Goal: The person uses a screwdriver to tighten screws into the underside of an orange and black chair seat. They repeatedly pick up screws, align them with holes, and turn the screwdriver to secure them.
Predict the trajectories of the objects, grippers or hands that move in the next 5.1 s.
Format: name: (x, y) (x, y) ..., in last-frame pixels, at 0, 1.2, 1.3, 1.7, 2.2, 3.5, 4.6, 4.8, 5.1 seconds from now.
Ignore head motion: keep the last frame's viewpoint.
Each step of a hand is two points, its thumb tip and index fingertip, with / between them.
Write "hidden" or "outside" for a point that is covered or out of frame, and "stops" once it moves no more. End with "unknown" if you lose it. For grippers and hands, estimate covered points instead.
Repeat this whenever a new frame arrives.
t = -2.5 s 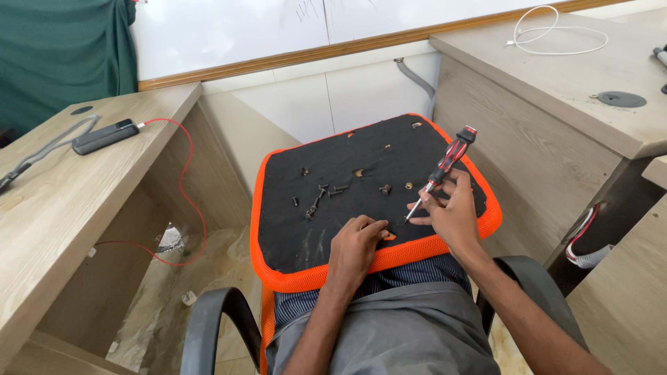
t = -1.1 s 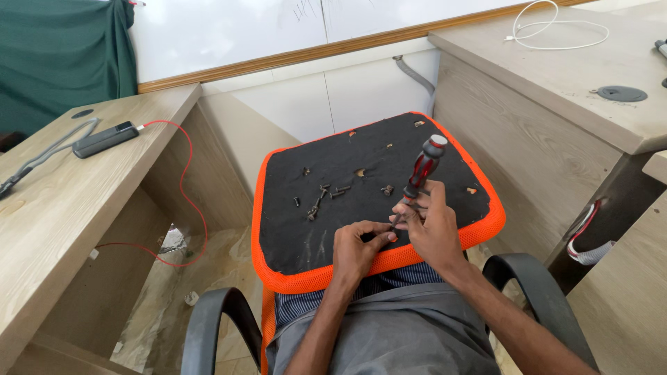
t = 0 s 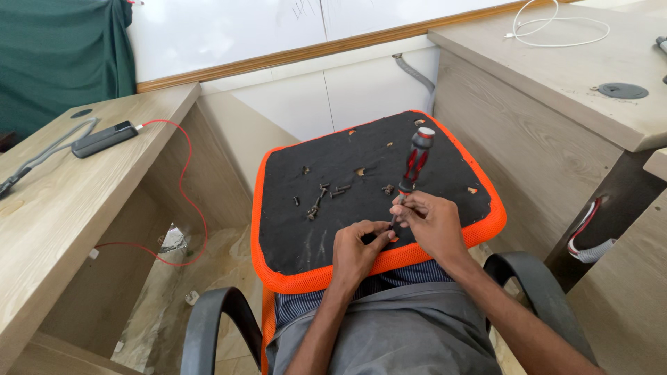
red and black screwdriver: (413, 172) (393, 177) (397, 174) (401, 176) (398, 178) (405, 175) (398, 181) (394, 180) (405, 177)

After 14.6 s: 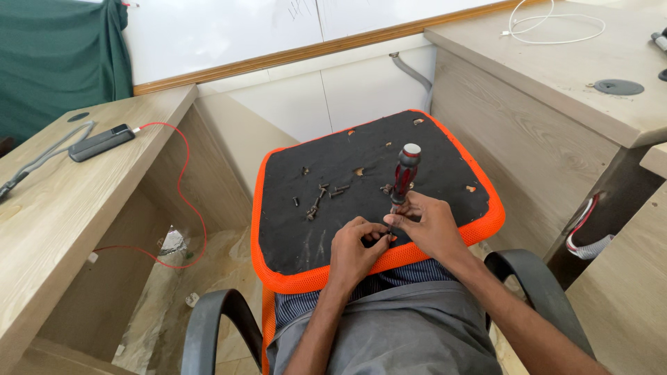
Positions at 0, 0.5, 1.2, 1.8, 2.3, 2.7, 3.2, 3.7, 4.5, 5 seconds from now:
red and black screwdriver: (402, 181) (393, 182) (396, 183) (401, 184) (402, 181) (404, 184) (405, 187) (392, 190) (421, 173) (433, 185)
left hand: (390, 239)/(386, 229) (389, 239)/(387, 229) (391, 239)/(386, 230) (391, 239)/(387, 230) (391, 239)/(388, 229) (392, 233)/(391, 227) (392, 233)/(392, 228) (393, 232)/(391, 226) (366, 220)/(361, 211) (320, 207)/(319, 204)
right hand: (388, 218)/(394, 208) (386, 218)/(389, 209) (387, 220)/(394, 211) (387, 219)/(390, 213) (387, 218)/(393, 209) (391, 210)/(388, 189) (390, 207)/(391, 190) (390, 207)/(379, 187) (405, 191)/(405, 175) (413, 189)/(417, 179)

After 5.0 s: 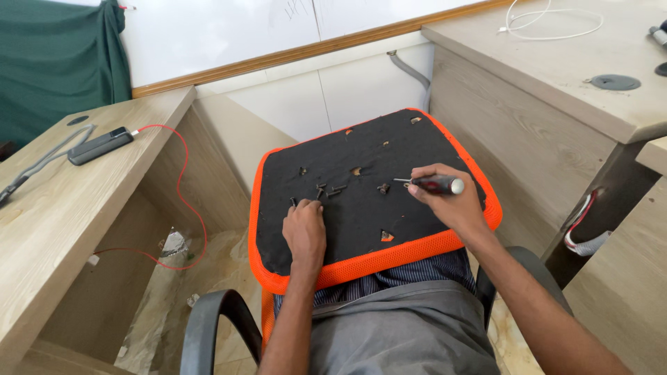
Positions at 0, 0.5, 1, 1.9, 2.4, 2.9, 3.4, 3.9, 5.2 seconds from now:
red and black screwdriver: (430, 184) (465, 166) (467, 174) (448, 177) (447, 186) (453, 179) (515, 154) (482, 155) (495, 161)
orange and black chair seat: (368, 195) (365, 196) (361, 198) (349, 200) stops
left hand: (319, 207)/(318, 204) (315, 200)/(314, 200) (334, 217)/(329, 217) (323, 208)/(320, 204) (430, 218)/(421, 215) (412, 213)/(407, 207) (397, 202)/(389, 201) (434, 187)/(426, 180) (444, 190)/(443, 179)
right hand: (411, 188)/(415, 178) (453, 151)/(453, 164) (454, 166)/(464, 186) (435, 173)/(447, 193) (430, 179)/(452, 202) (437, 168)/(452, 192) (511, 132)/(496, 155) (457, 159)/(480, 147) (466, 163)/(478, 157)

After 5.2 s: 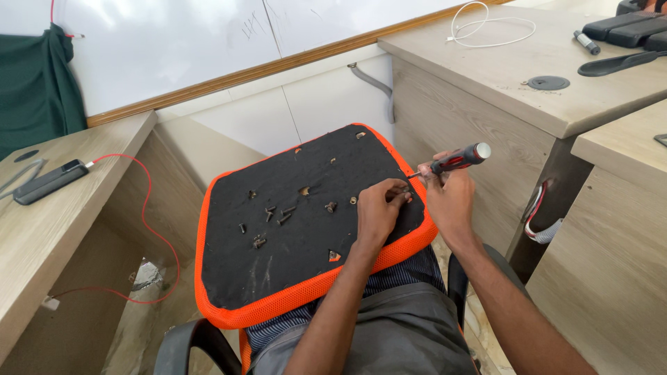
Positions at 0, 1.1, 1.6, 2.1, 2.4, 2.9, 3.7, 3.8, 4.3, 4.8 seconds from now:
red and black screwdriver: (450, 162) (450, 162) (450, 161) (461, 155) (450, 157) (464, 155) stops
right hand: (425, 167)/(435, 160) (423, 167)/(433, 160) (420, 166)/(431, 162) (429, 159)/(445, 152) (425, 164)/(442, 158) (436, 162)/(452, 155) stops

